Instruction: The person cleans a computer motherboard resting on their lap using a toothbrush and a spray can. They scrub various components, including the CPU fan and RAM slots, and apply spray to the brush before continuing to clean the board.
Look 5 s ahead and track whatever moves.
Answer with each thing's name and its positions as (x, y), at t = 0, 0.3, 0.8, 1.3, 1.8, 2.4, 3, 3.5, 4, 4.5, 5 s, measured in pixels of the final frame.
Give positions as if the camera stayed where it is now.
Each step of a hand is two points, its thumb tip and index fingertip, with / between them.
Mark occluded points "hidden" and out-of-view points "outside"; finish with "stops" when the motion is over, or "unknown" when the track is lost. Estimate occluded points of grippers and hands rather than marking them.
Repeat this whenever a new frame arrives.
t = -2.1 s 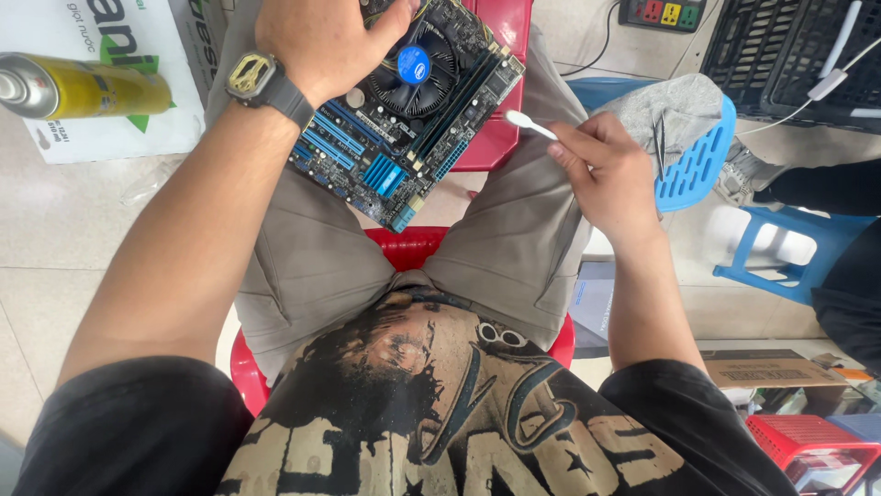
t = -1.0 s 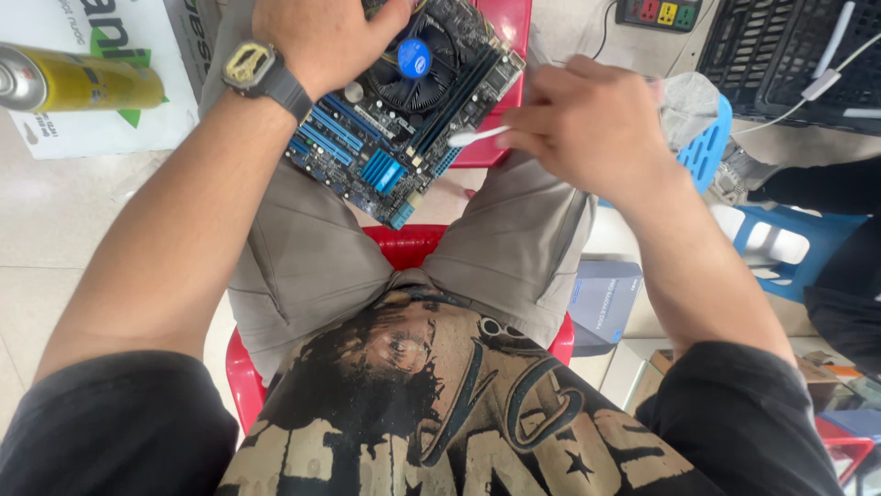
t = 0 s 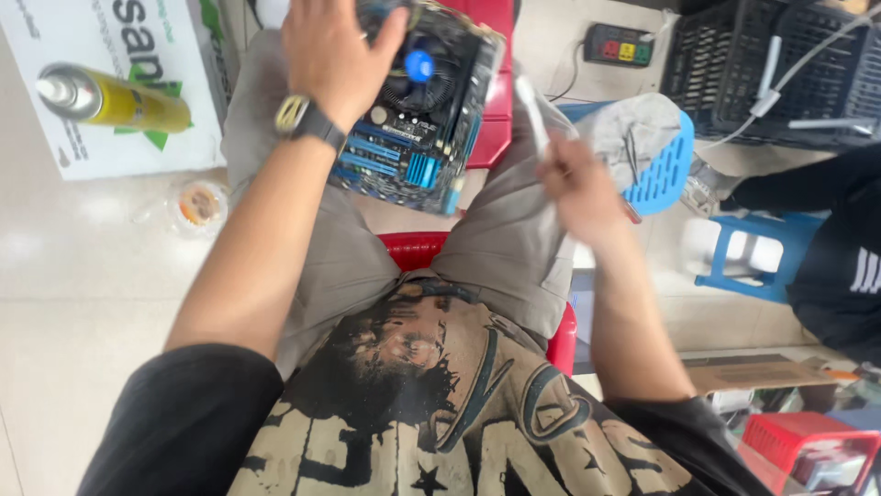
computer motherboard with fan: hidden (403, 99) (407, 98) (410, 95) (410, 95) (413, 99) (420, 96) (421, 98) stops
white toothbrush: (542, 141) (521, 146) (490, 80) (490, 98) (515, 126) (572, 137) (528, 123) (525, 134) (503, 146) (497, 134) (492, 158)
right hand: (546, 163)/(543, 137) (520, 172)/(526, 134) (489, 112)/(486, 79) (491, 127)/(491, 95) (523, 151)/(515, 117) (576, 154)/(566, 116) (537, 140)/(528, 110) (535, 150)/(525, 122) (510, 181)/(512, 136) (489, 164)/(502, 128) (482, 190)/(495, 155)

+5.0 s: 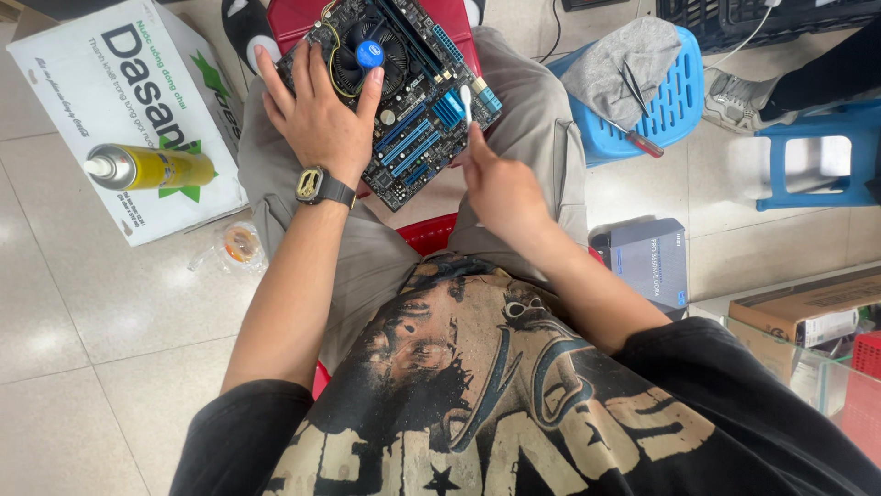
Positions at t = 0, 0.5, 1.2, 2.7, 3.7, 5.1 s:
computer motherboard with fan: (385, 94) (387, 93) (390, 102) (390, 102) (386, 100) (387, 113)
white toothbrush: (469, 127) (467, 114) (507, 113) (483, 117) (463, 56) (537, 64)
left hand: (379, 71)/(318, 46) (379, 71)/(318, 45) (386, 76)/(339, 36) (386, 72)/(341, 32) (385, 72)/(337, 32) (396, 104)/(380, 25)
right hand: (468, 159)/(474, 123) (470, 147)/(474, 107) (545, 111)/(508, 106) (503, 141)/(488, 116) (487, 94)/(467, 57) (546, 72)/(536, 53)

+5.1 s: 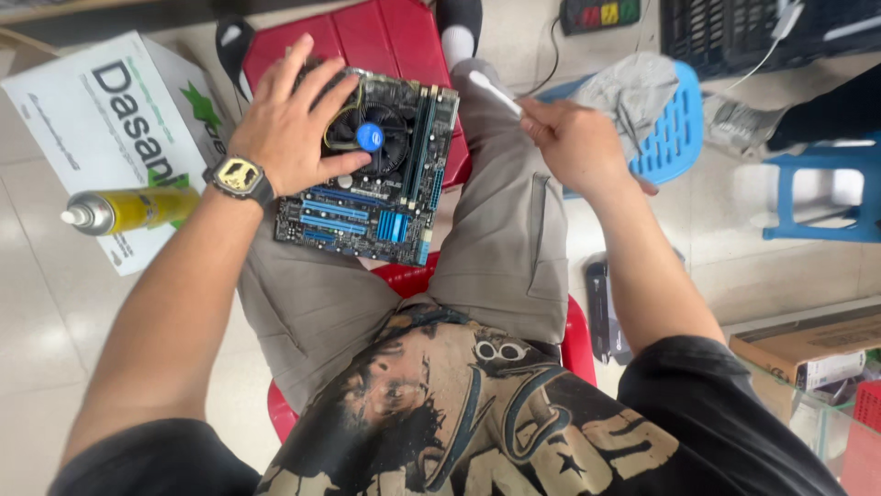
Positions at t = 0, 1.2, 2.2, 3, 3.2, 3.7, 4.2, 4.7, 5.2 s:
white toothbrush: (518, 110) (532, 111) (500, 122) (503, 113) (504, 113) (492, 117) (464, 114) (459, 114) (466, 106)
left hand: (369, 155)/(353, 73) (376, 166)/(368, 84) (391, 148)/(358, 106) (391, 145)/(356, 106) (391, 146)/(356, 107) (390, 135)/(353, 103) stops
right hand: (526, 120)/(518, 98) (546, 123)/(532, 118) (512, 134)/(501, 114) (515, 113)/(526, 132) (515, 118)/(522, 124) (501, 141)/(498, 109) (480, 134)/(473, 106) (474, 128)/(469, 106) (470, 129)/(470, 100)

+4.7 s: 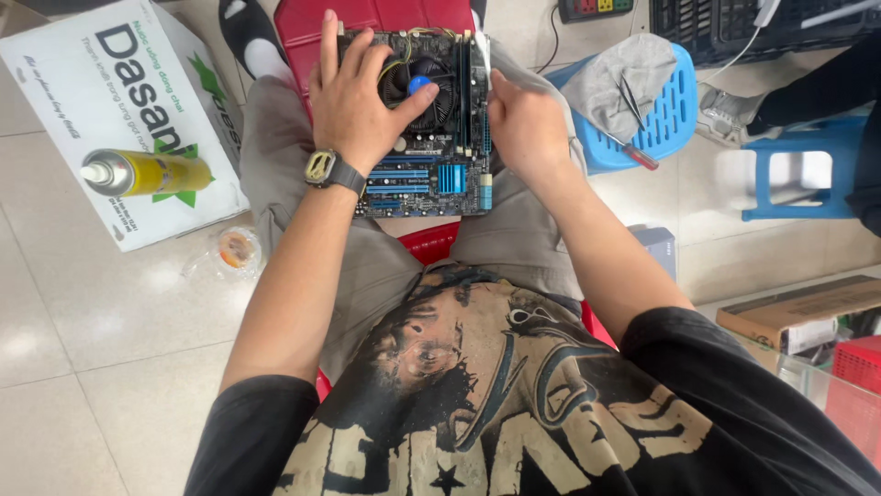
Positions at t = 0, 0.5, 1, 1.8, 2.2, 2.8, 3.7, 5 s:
computer motherboard with fan: (410, 121) (412, 119) (411, 120) (390, 125) (383, 124) (376, 112) stops
white toothbrush: (489, 77) (494, 71) (522, 66) (507, 77) (506, 58) (516, 72) (506, 83) (493, 78)
left hand: (431, 86)/(390, 54) (434, 86)/(390, 55) (434, 87)/(391, 56) (446, 102)/(413, 6) (454, 101)/(384, 21) (443, 112)/(447, 121) (459, 115)/(437, 138) (459, 111)/(436, 135)
right hand: (505, 91)/(497, 71) (498, 92)/(497, 67) (541, 84)/(532, 55) (516, 74)/(511, 68) (507, 45)/(515, 51) (518, 70)/(522, 73) (506, 76)/(512, 72) (491, 71)/(496, 69)

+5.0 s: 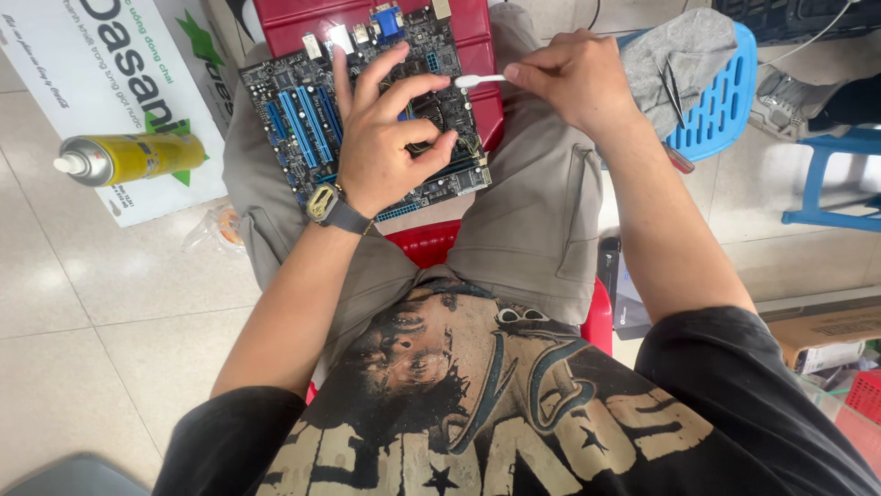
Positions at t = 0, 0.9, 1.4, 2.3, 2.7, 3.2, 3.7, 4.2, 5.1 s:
computer motherboard with fan: (365, 116) (364, 117) (366, 116) (374, 141) stops
white toothbrush: (507, 77) (474, 41) (471, 34) (619, 172) (573, 162) (583, 176) (575, 224) (451, 384) (444, 378)
yellow spray can: (134, 157) (134, 157) (134, 157) (134, 157) (134, 157) (149, 163) outside (342, 348) (387, 324)
left hand: (458, 127)/(431, 151) (458, 128)/(430, 152) (459, 128)/(432, 153) (277, 179)/(248, 164) (142, 173)/(8, 186) (151, 171)/(89, 173) outside (359, 373)/(274, 349) (418, 337)/(368, 336)
right hand: (505, 70)/(512, 65) (479, 33)/(486, 35) (477, 19)/(510, 44) (627, 171)/(609, 177) (579, 170)/(579, 144) (588, 184)/(584, 163) (574, 242)/(582, 205) (457, 407)/(449, 350) (448, 396)/(426, 333)

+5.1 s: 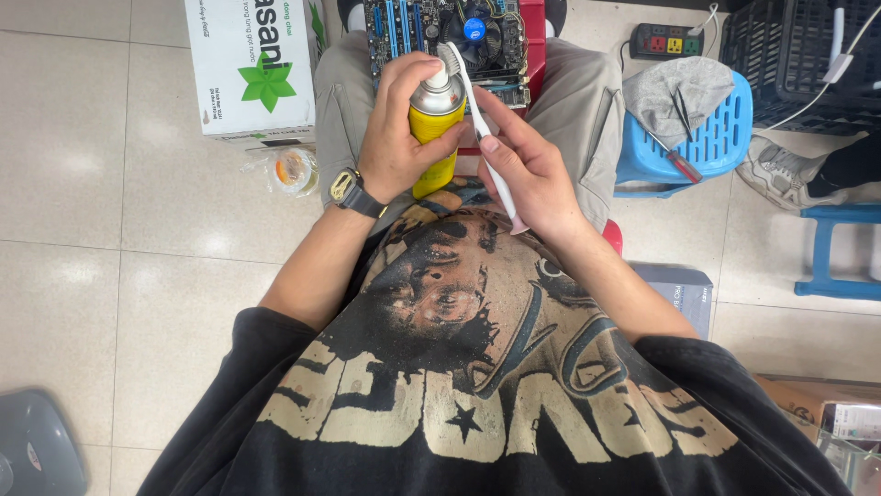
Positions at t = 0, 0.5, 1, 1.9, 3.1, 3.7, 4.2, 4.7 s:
white toothbrush: (483, 135) (485, 138) (484, 139) (485, 138) (491, 138) (493, 137) (509, 120) (516, 69)
yellow spray can: (436, 130) (437, 131) (436, 131) (436, 132) (437, 134) (437, 134) (409, 105) (275, 13)
left hand: (465, 121)/(436, 67) (463, 121)/(438, 69) (463, 121)/(437, 69) (464, 121)/(438, 71) (461, 121)/(438, 73) (461, 120)/(438, 74) (433, 86)/(394, 32) outside
right hand: (486, 140)/(478, 90) (488, 143)/(478, 92) (487, 143)/(478, 94) (486, 143)/(477, 93) (495, 137)/(482, 93) (499, 135)/(482, 93) (521, 119)/(507, 78) (517, 68)/(514, 38)

